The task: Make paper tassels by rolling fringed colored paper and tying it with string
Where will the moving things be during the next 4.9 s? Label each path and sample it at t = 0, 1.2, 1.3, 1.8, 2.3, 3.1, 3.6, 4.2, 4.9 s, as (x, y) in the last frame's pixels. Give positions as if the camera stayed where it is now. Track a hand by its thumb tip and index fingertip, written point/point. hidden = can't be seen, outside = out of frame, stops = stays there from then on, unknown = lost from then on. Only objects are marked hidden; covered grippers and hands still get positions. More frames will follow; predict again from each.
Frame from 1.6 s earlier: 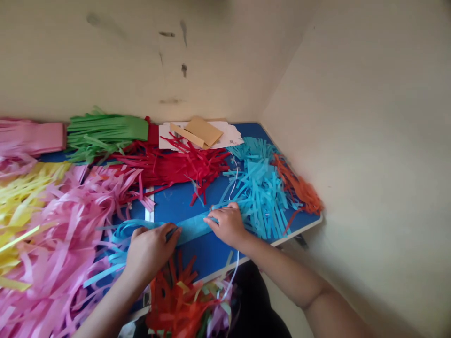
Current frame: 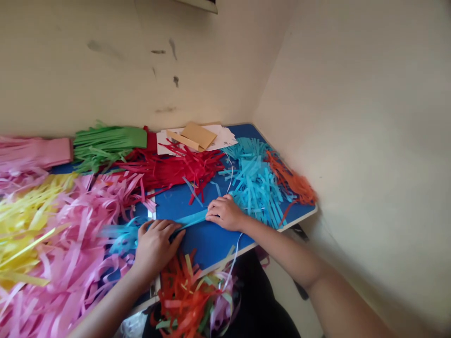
light blue fringed paper tassel: (192, 220) (192, 215) (192, 215) (190, 215) (190, 214) (190, 218) (191, 221) (132, 228) (194, 290)
left hand: (181, 228)/(181, 228) (184, 223)/(185, 219) (181, 220)/(186, 219) (171, 226)/(174, 226) (172, 219)/(177, 218) (172, 228)/(183, 223) (178, 222)/(176, 226) (182, 223)/(186, 226) (177, 280)/(181, 272)
right hand: (205, 218)/(207, 218) (204, 211)/(206, 212) (201, 214)/(204, 212) (205, 210)/(208, 210) (204, 206)/(205, 205) (200, 214)/(202, 216) (205, 214)/(208, 214) (196, 222)/(199, 221) (180, 283)/(188, 269)

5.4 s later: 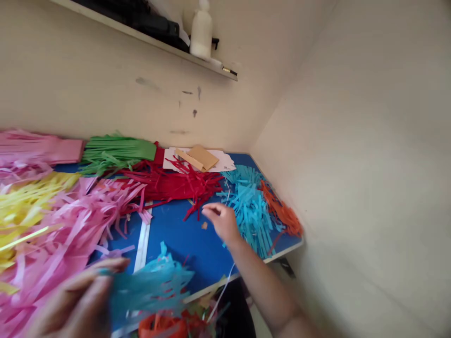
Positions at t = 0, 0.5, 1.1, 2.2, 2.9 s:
light blue fringed paper tassel: hidden hidden (172, 295) (160, 292) (166, 293)
white string: (231, 269) (225, 225) (234, 247) (236, 259) (239, 259)
right hand: (201, 216)/(198, 214) (216, 204)/(210, 202) (189, 277)/(196, 266) (190, 285)/(190, 280) (191, 289)/(190, 295)

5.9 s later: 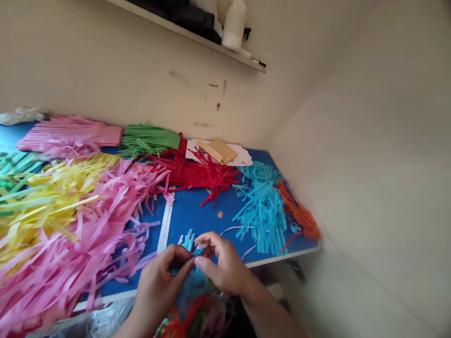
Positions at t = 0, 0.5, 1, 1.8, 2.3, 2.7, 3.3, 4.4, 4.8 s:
light blue fringed paper tassel: (193, 272) (188, 255) (192, 255) stops
white string: (245, 235) (268, 212) (287, 194) stops
stack of red fringed paper: (194, 175) (194, 175) (194, 175) (205, 170) (195, 188) (201, 206) (205, 193) (201, 196) (203, 199)
left hand: (197, 258)/(189, 261) (209, 276)/(215, 279) unknown

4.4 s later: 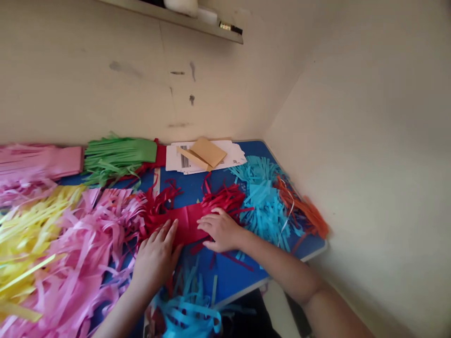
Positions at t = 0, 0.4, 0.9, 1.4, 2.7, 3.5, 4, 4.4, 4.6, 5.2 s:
left hand: (174, 242)/(173, 224) (177, 241)/(187, 240) (183, 240)/(186, 241) (183, 236)/(185, 234) (184, 221)/(187, 224) (187, 228)/(189, 223) (180, 229)/(189, 220) (180, 225)/(188, 220) (185, 224)/(188, 221) (177, 221)/(175, 225)
right hand: (204, 239)/(200, 230) (207, 238)/(205, 234) (210, 234)/(208, 236) (208, 225)/(207, 227) (211, 225)/(207, 202) (206, 224)/(197, 216) (214, 215)/(210, 210) (204, 215)/(200, 215) (204, 214)/(200, 213) (200, 210)/(204, 212)

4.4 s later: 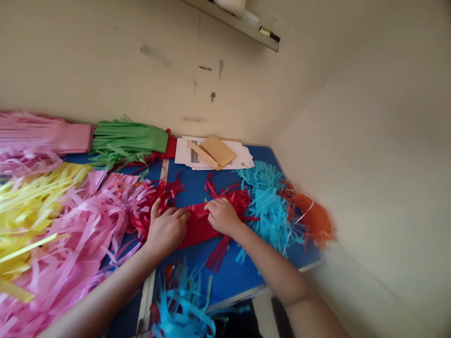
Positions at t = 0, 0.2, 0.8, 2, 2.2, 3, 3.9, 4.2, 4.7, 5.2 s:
left hand: (185, 218)/(192, 215) (190, 218)/(192, 216) (182, 214)/(179, 218) (188, 213)/(190, 215) (189, 213)/(189, 213) (189, 210)/(189, 213) (182, 222)/(188, 222) (180, 225)/(189, 221) (186, 218)/(183, 223) (185, 218)/(191, 218)
right hand: (208, 212)/(204, 211) (209, 210)/(205, 209) (205, 206)/(208, 209) (199, 214)/(202, 210) (198, 210)/(200, 212) (198, 210)/(201, 208) (209, 214)/(207, 213) (207, 214)/(207, 217) (209, 214)/(212, 215) (208, 211)/(208, 212)

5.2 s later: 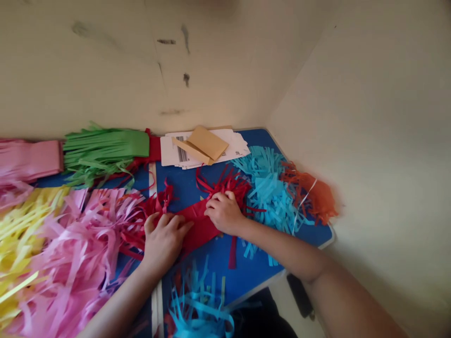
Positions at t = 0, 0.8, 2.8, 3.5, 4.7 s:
stack of red fringed paper: (197, 226) (196, 227) (188, 224) stops
single red fringed paper sheet: hidden hidden (199, 238) (209, 300) hidden
left hand: (182, 225)/(190, 223) (183, 231)/(191, 229) (142, 261)/(172, 248) (190, 283)/(194, 274) unknown
right hand: (207, 213)/(207, 214) (207, 216)/(208, 218) (206, 228)/(199, 224) (211, 304)/(208, 274) (216, 242)/(211, 239)

